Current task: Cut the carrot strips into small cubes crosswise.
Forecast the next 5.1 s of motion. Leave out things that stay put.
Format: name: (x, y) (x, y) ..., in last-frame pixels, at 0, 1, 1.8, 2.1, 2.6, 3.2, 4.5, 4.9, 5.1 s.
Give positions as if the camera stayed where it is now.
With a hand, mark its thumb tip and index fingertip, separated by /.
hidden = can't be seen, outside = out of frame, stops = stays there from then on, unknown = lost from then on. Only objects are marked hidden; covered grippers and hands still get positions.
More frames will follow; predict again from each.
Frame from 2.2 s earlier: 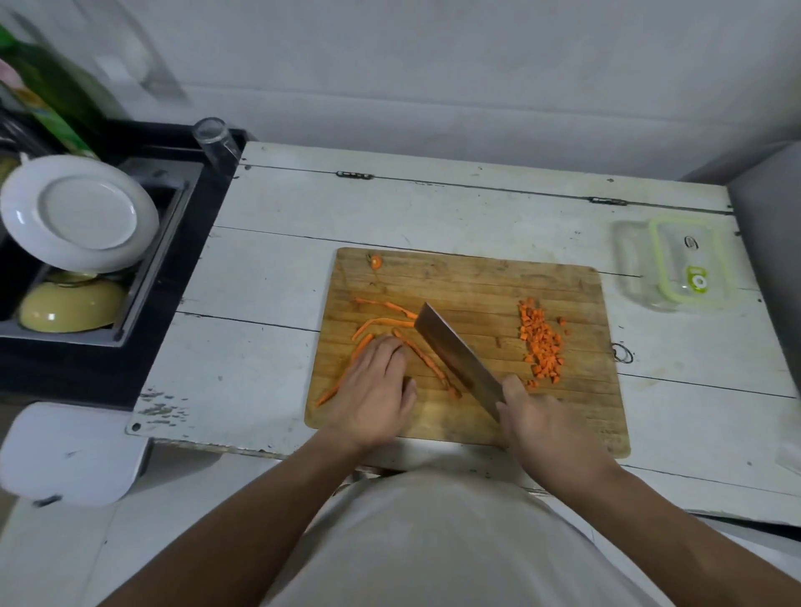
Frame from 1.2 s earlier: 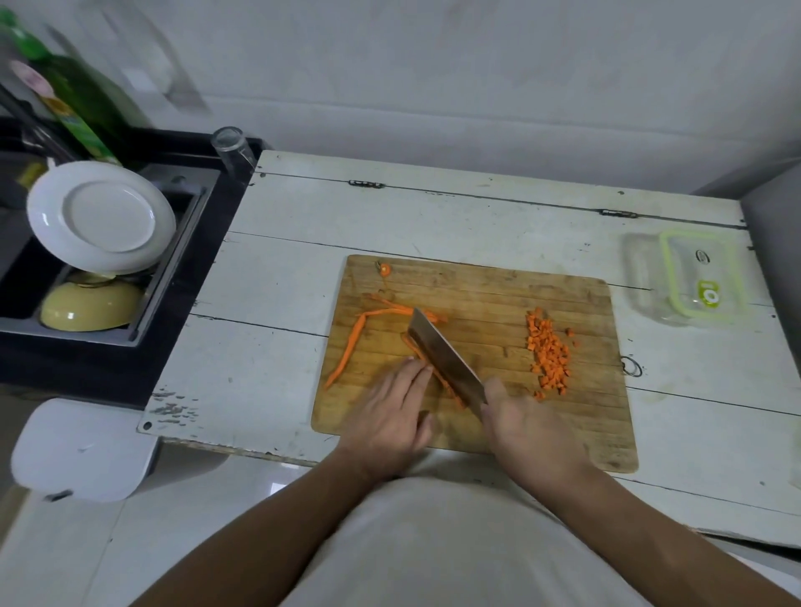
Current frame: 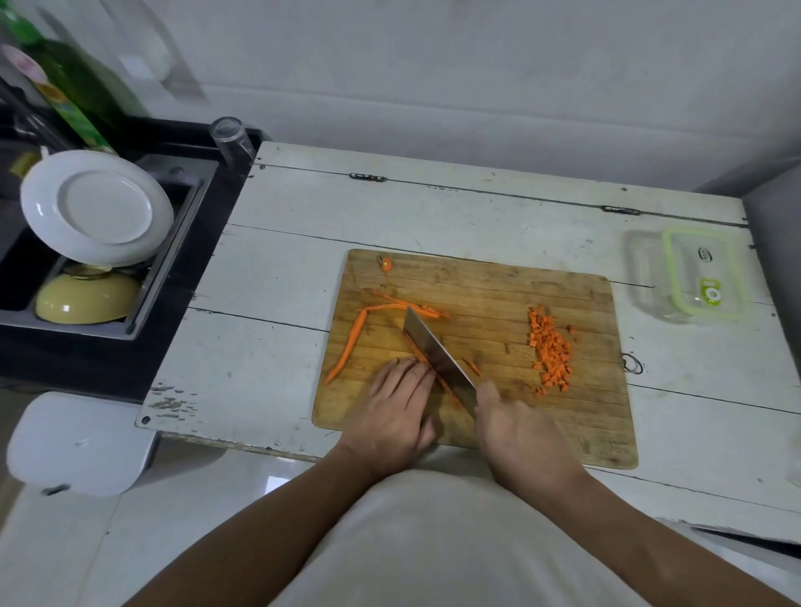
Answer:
steel cleaver with wooden handle: (448, 368) (449, 373) (431, 352) (409, 327) (470, 342) (523, 347) (611, 378) (595, 374) (601, 380)
thin carrot strips: (434, 373) (431, 371) (428, 369) (415, 353) (435, 377) (448, 392) (467, 395) (484, 373) (489, 384)
left hand: (428, 413)/(425, 371) (430, 417)/(427, 376) (430, 413)/(427, 379) (435, 410)/(430, 378) (427, 415)/(427, 375) (438, 381)/(437, 371) (456, 392)/(462, 378) (459, 367)/(457, 367) (467, 382)/(476, 371)
right hand: (487, 415)/(483, 407) (488, 417)/(481, 401) (468, 394)/(458, 373) (448, 367)/(440, 358) (492, 375)/(498, 370) (543, 376)/(547, 379) (613, 392)/(606, 395) (599, 393)/(588, 387) (604, 395)/(593, 389)

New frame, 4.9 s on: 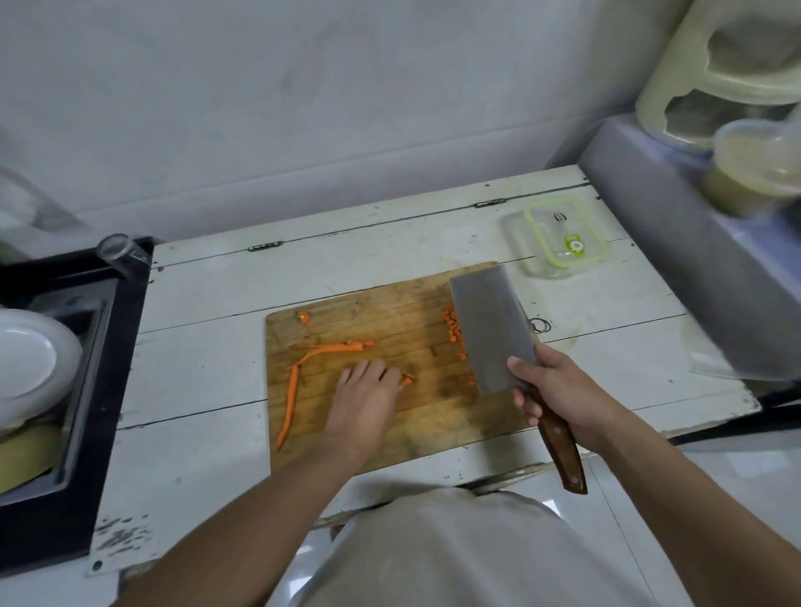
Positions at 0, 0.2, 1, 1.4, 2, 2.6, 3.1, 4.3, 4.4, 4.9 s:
steel cleaver with wooden handle: (499, 345) (505, 348) (479, 367) (423, 364) (360, 390) (311, 409) (308, 415) (307, 415) (314, 417) (315, 420)
thin carrot strips: (404, 380) (412, 389) (419, 373) (376, 383) stops
long tapered carrot strip: (289, 405) (289, 405) (289, 405) (287, 399) (305, 425) (307, 422) (311, 425) stops
left hand: (396, 385)/(395, 386) (408, 395)/(414, 383) (422, 375)/(420, 360) (289, 410)/(283, 419) (301, 440)/(298, 423) (315, 458)/(299, 427) (316, 461)/(297, 424) (321, 455)/(297, 424) stops
right hand: (507, 360)/(499, 358) (511, 360)/(503, 359) (496, 388)/(493, 389) (443, 385)/(446, 389) (389, 404)/(394, 407) (366, 426)/(353, 417) (373, 424)/(351, 419) (362, 431)/(348, 427) (370, 435)/(354, 428) (364, 440)/(350, 431)

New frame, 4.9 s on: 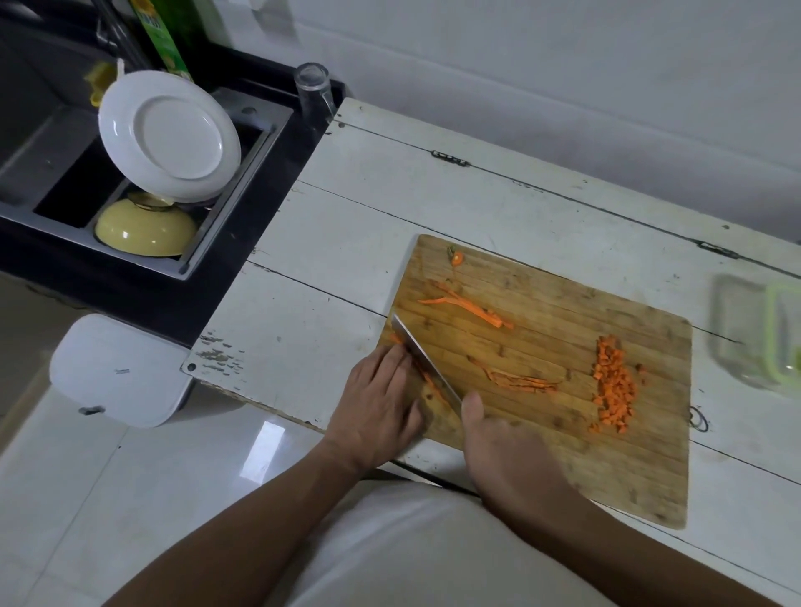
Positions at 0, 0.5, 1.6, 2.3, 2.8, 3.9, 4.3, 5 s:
steel cleaver with wooden handle: (434, 374) (444, 384) (477, 396) (444, 351) (470, 350) (489, 393) (488, 383) (520, 383)
long tapered carrot strip: (423, 370) (427, 380) (441, 367) (437, 364) (470, 391) (484, 413) (479, 409) (468, 411)
left hand: (415, 400)/(405, 356) (415, 401)/(405, 358) (452, 401)/(443, 395) (456, 429)/(456, 392) (450, 431)/(453, 397) (454, 435)/(461, 387) (452, 437)/(460, 389) (452, 427)/(455, 385)
right hand: (475, 426)/(462, 406) (483, 439)/(470, 411) (516, 463)/(501, 424) (488, 408)/(475, 380) (499, 397)/(496, 382) (528, 464)/(517, 420) (519, 429)/(516, 403) (539, 423)/(541, 416)

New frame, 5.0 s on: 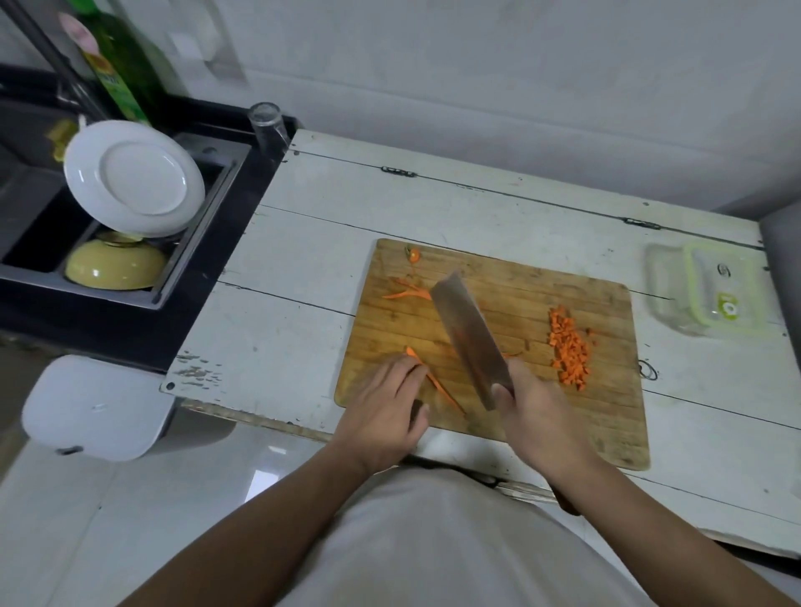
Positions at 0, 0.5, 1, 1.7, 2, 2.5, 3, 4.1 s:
steel cleaver with wooden handle: (478, 350) (474, 345) (547, 334) (567, 348) (571, 344) (568, 333) (576, 362) (577, 358)
long tapered carrot strip: (434, 380) (448, 388) (439, 376) (395, 352) (396, 328) (407, 315) (415, 332) (435, 306)
curved carrot strip: (412, 293) (412, 293) (412, 293) (412, 293) (412, 293) (412, 293) (412, 293) (442, 301)
left hand: (425, 403)/(424, 367) (407, 313)/(433, 320) (413, 340)/(422, 333) (372, 346)/(387, 340) (383, 329)/(386, 321) (404, 335)/(407, 331) (410, 336)/(412, 322) (431, 315)/(434, 300)
right hand: (500, 383)/(501, 378) (494, 374)/(491, 368) (556, 357)/(557, 352) (571, 372)/(566, 360) (575, 366)/(570, 357) (573, 356)/(569, 346) (584, 384)/(579, 374) (582, 392)/(576, 380)

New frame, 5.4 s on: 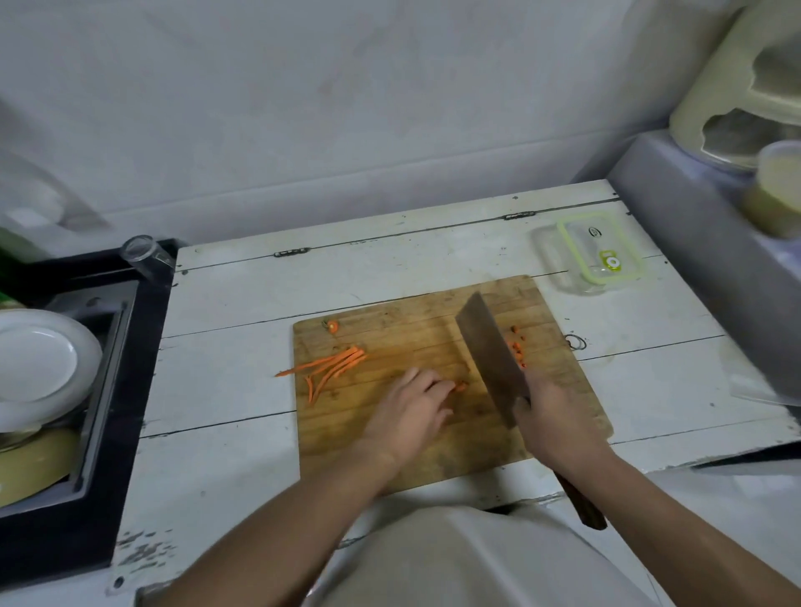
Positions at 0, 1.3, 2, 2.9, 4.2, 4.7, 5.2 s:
steel cleaver with wooden handle: (499, 369) (475, 367) (466, 378) (440, 366) (434, 365) (444, 384) (448, 362)
thin carrot strips: (453, 389) (450, 385) (446, 386) (443, 388) (436, 396) (429, 400) (424, 396)
left hand: (449, 404)/(453, 377) (435, 419)/(445, 391) (439, 426)/(444, 392) (439, 427)/(441, 392) (434, 434)/(434, 400) (428, 438)/(425, 405) (419, 442)/(417, 410)
right hand: (522, 395)/(517, 385) (511, 408)/(506, 401) (507, 426)/(493, 410) (484, 407)/(470, 394) (473, 403)/(462, 396) (477, 422)/(473, 414) (472, 388)/(472, 388)

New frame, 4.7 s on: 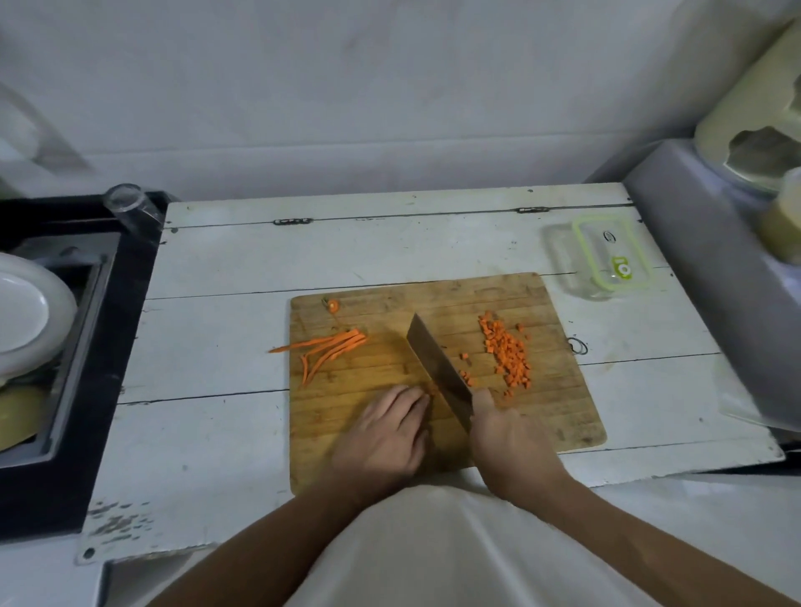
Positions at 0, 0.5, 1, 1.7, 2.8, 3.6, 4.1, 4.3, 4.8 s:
steel cleaver with wooden handle: (448, 378) (454, 356) (426, 358) (443, 386) (426, 378) (450, 378) (451, 383) (437, 372) (441, 375)
thin carrot strips: (428, 392) (424, 388) (420, 391) (420, 394) (406, 395) (411, 386) (421, 378) (419, 380) (411, 380)
left hand: (425, 430)/(423, 396) (415, 434)/(415, 401) (418, 433)/(416, 396) (418, 435)/(416, 397) (401, 425)/(400, 395) (414, 383)/(411, 371) (412, 375)/(412, 383) (412, 377)/(413, 380) (404, 384)/(405, 385)
right hand: (478, 420)/(475, 412) (477, 385)/(476, 385) (466, 396)/(453, 391) (479, 420)/(472, 414) (469, 419)/(455, 413) (478, 411)/(482, 414) (483, 433)/(480, 418) (477, 418)/(464, 404) (476, 424)/(471, 414)

